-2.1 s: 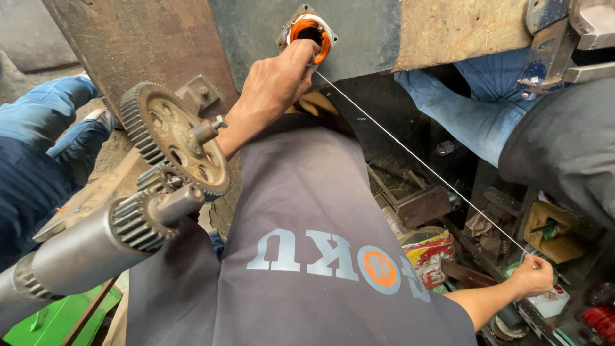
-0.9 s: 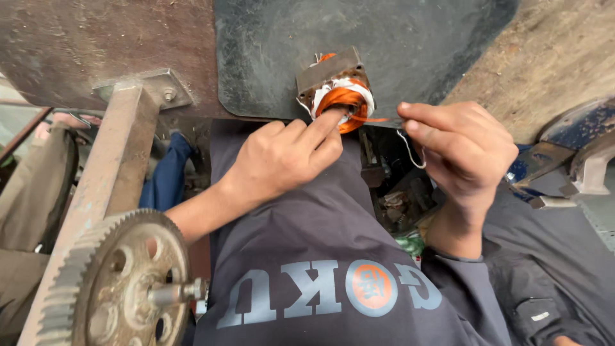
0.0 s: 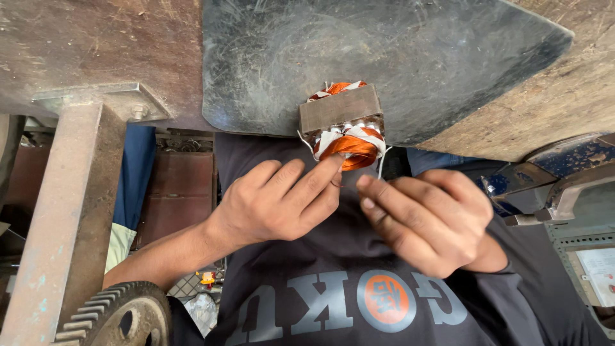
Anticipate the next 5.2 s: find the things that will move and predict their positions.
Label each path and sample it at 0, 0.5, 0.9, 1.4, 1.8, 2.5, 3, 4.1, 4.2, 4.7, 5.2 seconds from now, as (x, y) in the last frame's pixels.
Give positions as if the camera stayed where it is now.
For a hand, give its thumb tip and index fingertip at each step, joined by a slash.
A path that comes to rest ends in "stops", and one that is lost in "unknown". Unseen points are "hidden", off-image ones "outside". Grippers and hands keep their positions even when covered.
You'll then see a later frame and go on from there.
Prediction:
motor stator with copper windings: (343, 123) (343, 118) (340, 118) (339, 117) (336, 117) (341, 118) (340, 117) (345, 114) (346, 115) (362, 127) (383, 196)
white lacing cord with wire needle: (381, 163) (387, 201) (400, 198) (397, 197) (382, 209) (397, 215) (390, 203) (381, 203) (383, 204) (385, 220) (371, 163)
left hand: (327, 174)/(316, 178) (325, 173)/(324, 167) (326, 172)/(324, 169) (326, 166)/(318, 170) (326, 169)/(320, 176) (326, 169)/(324, 178) (324, 169)/(330, 172) (325, 165)/(333, 167) (327, 165)/(335, 167) (330, 186)/(350, 180) (358, 211)/(376, 214)
right hand: (367, 196)/(384, 204) (408, 238)/(444, 235) (404, 183)/(430, 183) (407, 177)/(432, 177) (379, 178)/(399, 173) (388, 182)/(408, 177) (395, 165)/(418, 167) (387, 163)/(409, 172) (385, 161)/(405, 169) (401, 210)/(412, 195) (357, 181)/(363, 187)

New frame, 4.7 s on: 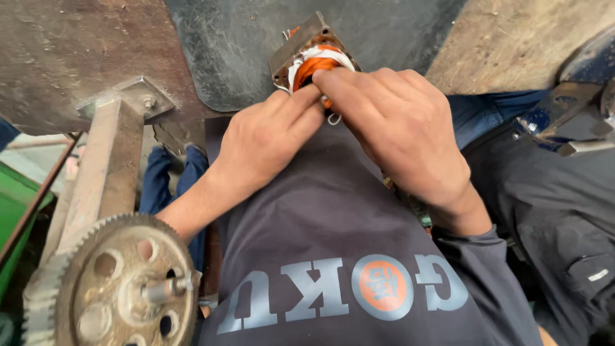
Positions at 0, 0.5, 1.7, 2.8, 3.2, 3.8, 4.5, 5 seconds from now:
motor stator with copper windings: (313, 58) (331, 101) (341, 126) (344, 129) (339, 129) (330, 105) (342, 117) (349, 128)
white lacing cord with wire needle: (333, 119) (343, 100) (374, 189) (349, 120) (392, 110) (395, 98) (399, 114) (401, 110)
left hand: (306, 123)/(316, 109) (325, 132)/(333, 123) (320, 147)/(346, 147) (342, 154)/(346, 157) (339, 154)/(345, 152) (350, 135)/(352, 116) (350, 139)/(369, 121) (355, 144)/(359, 138)
right hand: (351, 111)/(343, 82) (339, 125)/(347, 131) (397, 227)/(375, 200) (347, 133)/(349, 133) (364, 122)/(380, 113) (358, 112)/(380, 101) (358, 125)/(382, 112) (360, 121)/(386, 105)

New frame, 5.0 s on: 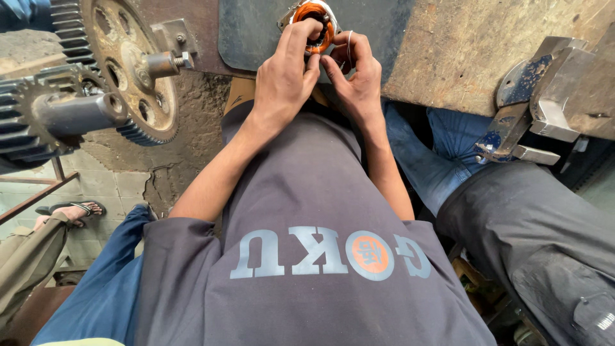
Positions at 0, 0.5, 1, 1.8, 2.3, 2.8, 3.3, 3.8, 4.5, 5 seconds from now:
motor stator with copper windings: (310, 24) (309, 20) (310, 20) (307, 22) (304, 21) (300, 36) (296, 31) (303, 32) stops
white lacing cord with wire needle: (349, 46) (348, 37) (328, 59) (328, 51) (321, 36) (320, 44) (312, 44) (332, 61) (339, 65) (346, 126)
left hand: (317, 55)/(316, 24) (316, 58)/(318, 41) (313, 58)/(314, 41) (295, 61)/(309, 43) (309, 62)/(301, 30) (302, 70)/(294, 52) (296, 60)/(304, 47) (293, 67)/(307, 44) (307, 66)/(311, 53) (292, 63)/(301, 51)
right hand: (323, 57)/(338, 39) (330, 35)/(340, 44) (321, 68)/(328, 63) (315, 59)/(320, 41) (318, 57)/(317, 38) (319, 68)/(312, 45) (310, 57)/(312, 47) (313, 75)/(324, 63) (328, 73)/(333, 70) (396, 177)/(396, 176)

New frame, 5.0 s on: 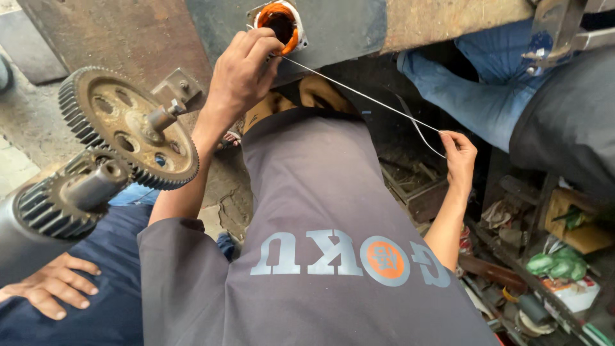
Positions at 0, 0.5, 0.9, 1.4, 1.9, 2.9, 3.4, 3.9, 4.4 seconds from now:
motor stator with copper windings: (278, 25) (273, 21) (275, 21) (272, 23) (277, 29) (279, 25) (275, 21) (283, 23) (298, 39)
white lacing cord with wire needle: (370, 98) (387, 136) (418, 149) (360, 67) (309, 35) (298, 40) (298, 27) (302, 69) (327, 94)
left hand: (277, 60)/(278, 45) (272, 55)/(273, 39) (274, 52)/(274, 35) (275, 55)/(262, 27) (278, 67)/(275, 50) (280, 56)/(280, 43) (281, 53)/(276, 46) (282, 53)/(278, 43) (286, 51)/(286, 41)
right hand: (444, 133)/(443, 131) (500, 204)/(502, 206) (555, 216)/(562, 213) (406, 33)/(415, 26) (308, 15)/(303, 5) (298, 32)/(286, 22) (312, 16)/(292, 4) (305, 60)/(308, 70) (356, 141)/(361, 142)

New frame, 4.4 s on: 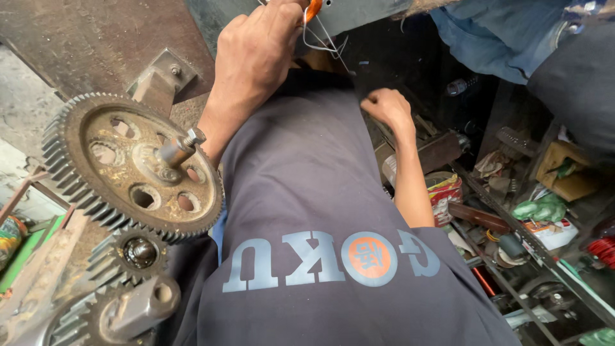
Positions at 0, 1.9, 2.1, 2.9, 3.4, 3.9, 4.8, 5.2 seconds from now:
motor stator with copper windings: (309, 8) outside outside outside outside outside (284, 2) outside
white lacing cord with wire needle: (331, 46) (361, 18) (356, 14) (329, 37) (324, 18) (315, 1) outside (313, 13)
left hand: (293, 24)/(295, 12) (305, 15)/outside (304, 15)/outside (299, 22)/(292, 20) (298, 24)/(290, 16) (304, 23)/(299, 6) (290, 40)/(292, 23) (291, 44)/(292, 34)
right hand: (367, 103)/(371, 103) (398, 62)/(392, 64) (404, 95)/(405, 92) (343, 63)/(336, 79) (353, 30)/(341, 35) (316, 16)/(308, 6) (312, 20)/(298, 3) (306, 27)/(296, 17)

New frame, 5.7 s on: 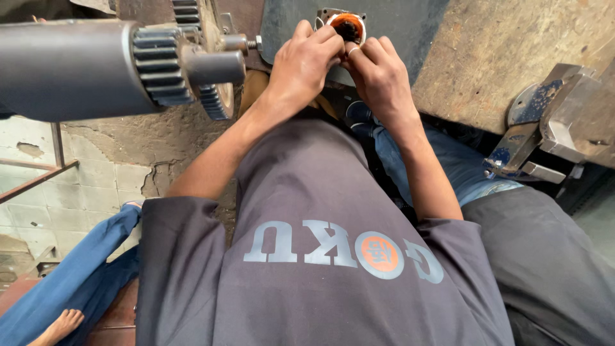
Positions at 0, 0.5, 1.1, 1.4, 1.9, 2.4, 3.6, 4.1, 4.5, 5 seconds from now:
motor stator with copper windings: (343, 27) (343, 27) (346, 39) (342, 37) (339, 39) (363, 29) (365, 39) (358, 40) (353, 40) (346, 41)
white lacing cord with wire needle: (353, 50) (361, 57) (355, 66) (365, 68) (350, 65) (382, 66) (368, 151) (369, 167) (374, 132) (367, 68)
left hand: (337, 58)/(339, 51) (339, 55)/(345, 40) (338, 66)/(345, 54) (333, 61)/(340, 53) (334, 71)/(338, 56) (346, 60)/(352, 45) (339, 52)/(350, 43) unknown
right hand: (343, 61)/(347, 50) (360, 59)/(360, 59) (349, 72)/(357, 80) (351, 69)/(359, 46) (346, 67)/(346, 53) (362, 62)/(380, 41) (406, 212)/(404, 215) (395, 232)/(398, 235) (413, 140)/(417, 134) (375, 50)/(372, 38)

